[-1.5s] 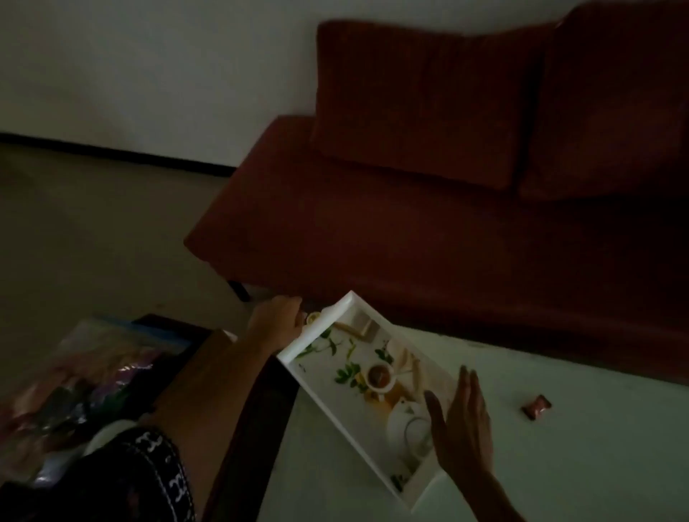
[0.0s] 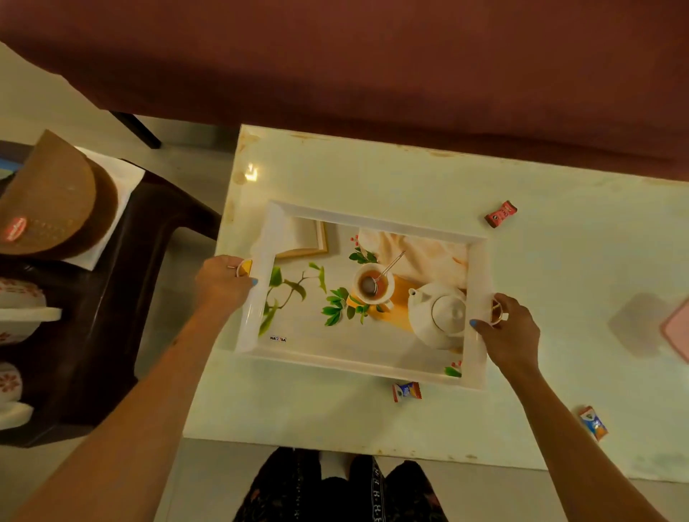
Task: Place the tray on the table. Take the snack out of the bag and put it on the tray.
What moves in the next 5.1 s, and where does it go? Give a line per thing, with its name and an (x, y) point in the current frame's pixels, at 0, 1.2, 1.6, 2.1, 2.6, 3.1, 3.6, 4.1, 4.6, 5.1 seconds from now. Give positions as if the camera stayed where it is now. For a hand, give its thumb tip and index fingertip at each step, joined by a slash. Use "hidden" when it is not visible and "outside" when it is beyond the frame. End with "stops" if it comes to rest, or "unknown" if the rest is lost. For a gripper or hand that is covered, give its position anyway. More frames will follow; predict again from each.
white tray with tea print: (364, 296) (349, 292) stops
clear zip bag with blue seal: (9, 172) (9, 172) (9, 172) (9, 172) (19, 249) outside (254, 194) (324, 288) (363, 322) (382, 324)
left hand: (256, 278)/(244, 266) (124, 393)/(106, 356) outside outside outside outside outside (374, 334)/(376, 319) (419, 376)/(420, 376) (460, 368)/(471, 420)
right hand: (469, 321)/(492, 296) (374, 257)/(421, 199) outside/(76, 154) outside outside unknown

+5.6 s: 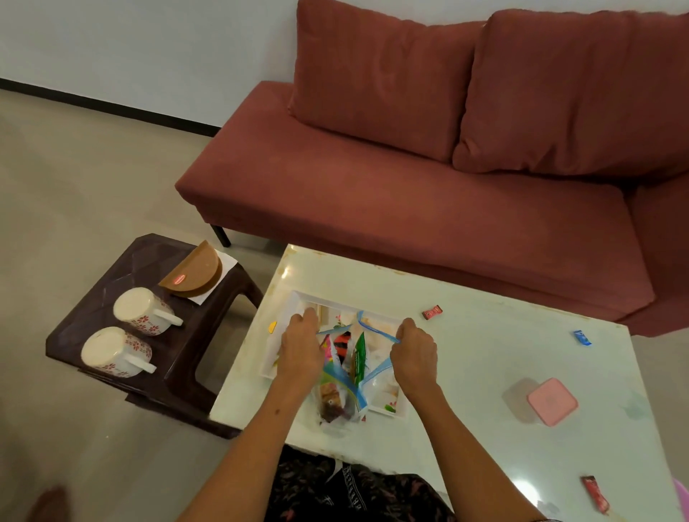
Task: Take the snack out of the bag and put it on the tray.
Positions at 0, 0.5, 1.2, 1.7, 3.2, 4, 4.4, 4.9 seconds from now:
clear zip bag with blue seal: (347, 368) (346, 371) (354, 415) (320, 392) (350, 372) (322, 372) (315, 357) (337, 368)
pink snack packet: (326, 350) (318, 358) (335, 410) (375, 358) (404, 334) stops
green snack packet: (358, 357) (346, 367) (321, 426) (295, 376) (330, 354) (413, 323) (381, 357) (403, 366)
black and orange snack packet: (341, 347) (329, 350) (312, 358) (300, 365) (316, 360) (292, 363) (289, 354) (307, 361)
left hand: (321, 342)/(319, 333) (309, 350)/(320, 329) (317, 387)/(333, 353) (286, 374)/(310, 343) (306, 360)/(320, 327) (269, 364)/(280, 341) (259, 359)/(272, 327) (286, 364)/(298, 333)
right hand: (405, 344)/(399, 339) (414, 343)/(410, 321) (319, 387)/(325, 389) (399, 345)/(406, 350) (335, 374)/(354, 370) (457, 332)/(462, 328) (397, 371)/(409, 373) (429, 360)/(438, 359)

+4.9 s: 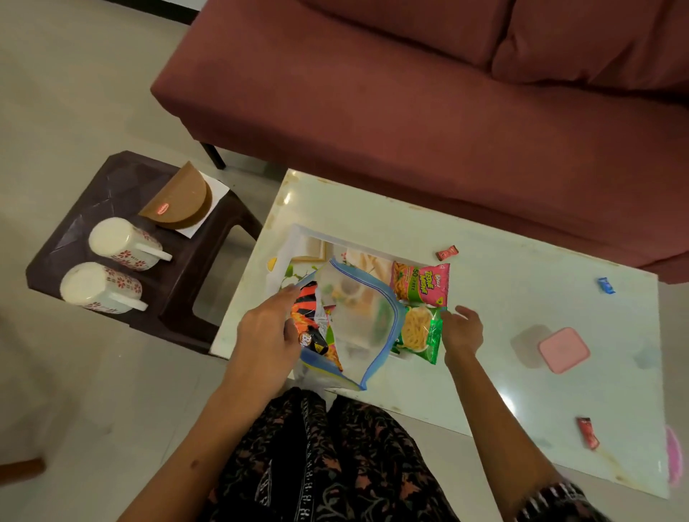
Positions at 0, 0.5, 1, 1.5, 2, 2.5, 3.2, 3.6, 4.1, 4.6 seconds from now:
clear zip bag with blue seal: (344, 325) (400, 356) (405, 348) (407, 340) (376, 330) (350, 288) (365, 293) (388, 320) (410, 377) (391, 379)
black and orange snack packet: (309, 320) (360, 330) (378, 333) (387, 317) (411, 312) (447, 265) (397, 287) stops
pink snack packet: hidden hidden hidden hidden (352, 325) (325, 297) (341, 301) (357, 315) (383, 366) (364, 362)
left hand: (285, 320)/(299, 284) (344, 337)/(361, 300) (355, 333)/(374, 299) (361, 332)/(382, 298) (328, 318)/(340, 281) (297, 288)/(304, 256) (313, 293)/(323, 261) (334, 311)/(353, 275) (354, 340)/(375, 304) (340, 339)/(360, 302)
right hand: (444, 310)/(454, 309) (349, 357)/(365, 364) (404, 306)/(405, 306) (377, 313)/(391, 299) (421, 314)/(417, 283) (455, 272)/(453, 265) (437, 278)/(440, 263) (369, 293)/(373, 279) (372, 341)/(379, 325) (352, 352)/(361, 342)

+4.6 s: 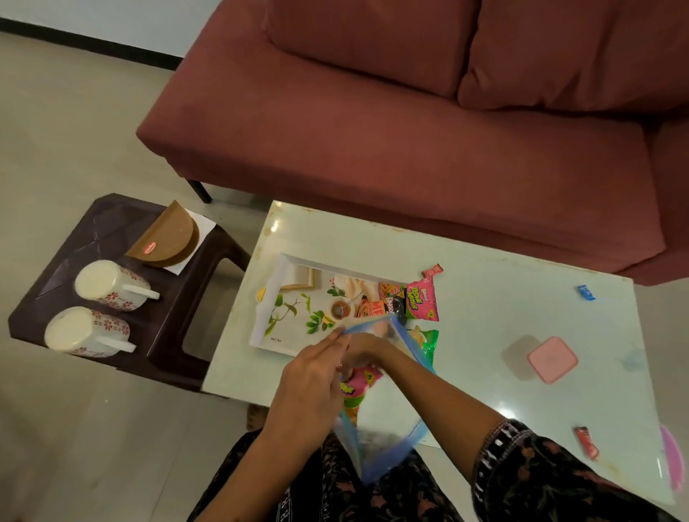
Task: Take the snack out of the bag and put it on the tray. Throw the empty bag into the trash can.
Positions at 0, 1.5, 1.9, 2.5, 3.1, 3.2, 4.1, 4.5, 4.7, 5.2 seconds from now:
clear zip bag with blue seal: (382, 404) (274, 355) (344, 348) (338, 359) outside outside outside outside outside (682, 461)
pink snack packet: (357, 387) (360, 343) (350, 338) stops
left hand: (330, 367)/(347, 329) (216, 357)/(223, 316) (266, 347)/(291, 331) (359, 374)/(328, 349) outside outside outside outside outside outside
right hand: (344, 379)/(353, 367) (364, 346)/(381, 347) unknown

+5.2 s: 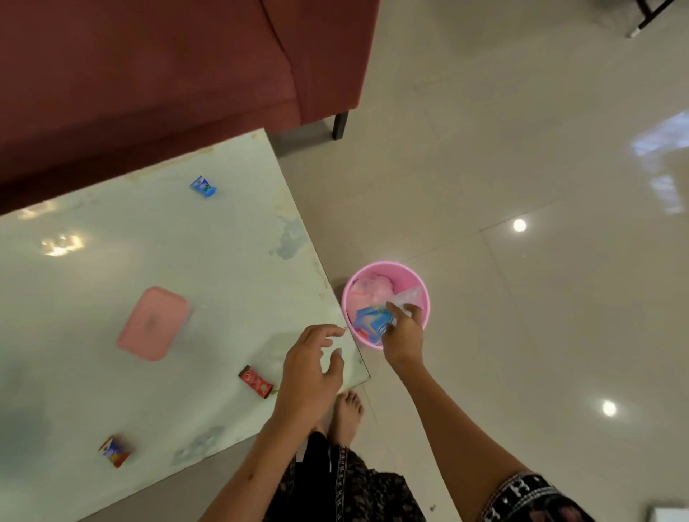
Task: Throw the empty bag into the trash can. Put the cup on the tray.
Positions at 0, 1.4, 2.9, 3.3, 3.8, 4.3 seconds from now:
clear zip bag with blue seal: (382, 315) (357, 462) hidden hidden hidden hidden
left hand: (336, 351)/(345, 332) (121, 449)/(74, 410) unknown
right hand: (393, 328)/(388, 304) (285, 364)/(290, 321) unknown

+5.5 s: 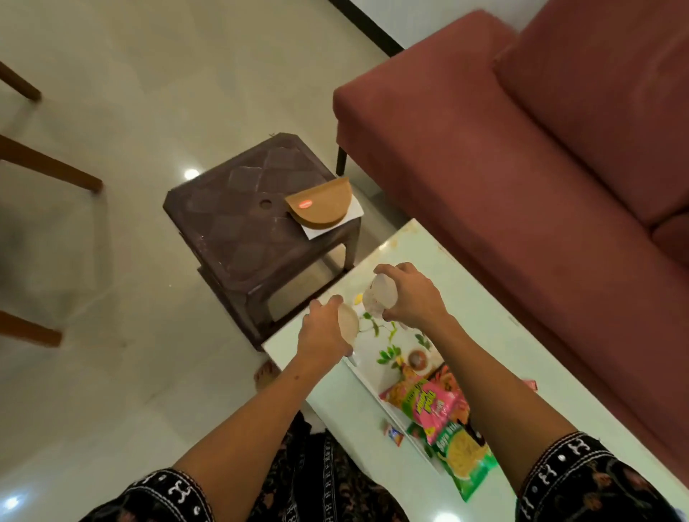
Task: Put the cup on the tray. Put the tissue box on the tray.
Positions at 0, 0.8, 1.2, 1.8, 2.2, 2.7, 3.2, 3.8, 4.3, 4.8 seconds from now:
white floral mug: (344, 325) (391, 357) (396, 362) (392, 369) stops
white floral mug: (380, 294) (419, 338) (420, 339) (428, 338) stops
brown semicircular tissue holder: (321, 203) (321, 203) (321, 203) (321, 203) (321, 200) (335, 200) (381, 289) (378, 315) (380, 305) (380, 305)
left hand: (357, 355)/(345, 303) (391, 372)/(391, 333) (400, 384)/(394, 331) (303, 248)/(296, 234) (299, 221)/(299, 202) (315, 223)/(318, 204) (363, 305)/(364, 302) (362, 322)/(365, 321) (330, 264)/(333, 258) (318, 215)/(304, 196)
right hand: (385, 320)/(379, 273) (419, 357)/(415, 318) (418, 360)/(419, 319) (347, 252)/(358, 237) (321, 210)/(333, 216) (324, 203)/(331, 203) (378, 298)/(391, 290) (386, 330)/(387, 319) (356, 274)/(365, 273) (321, 217)/(338, 229)

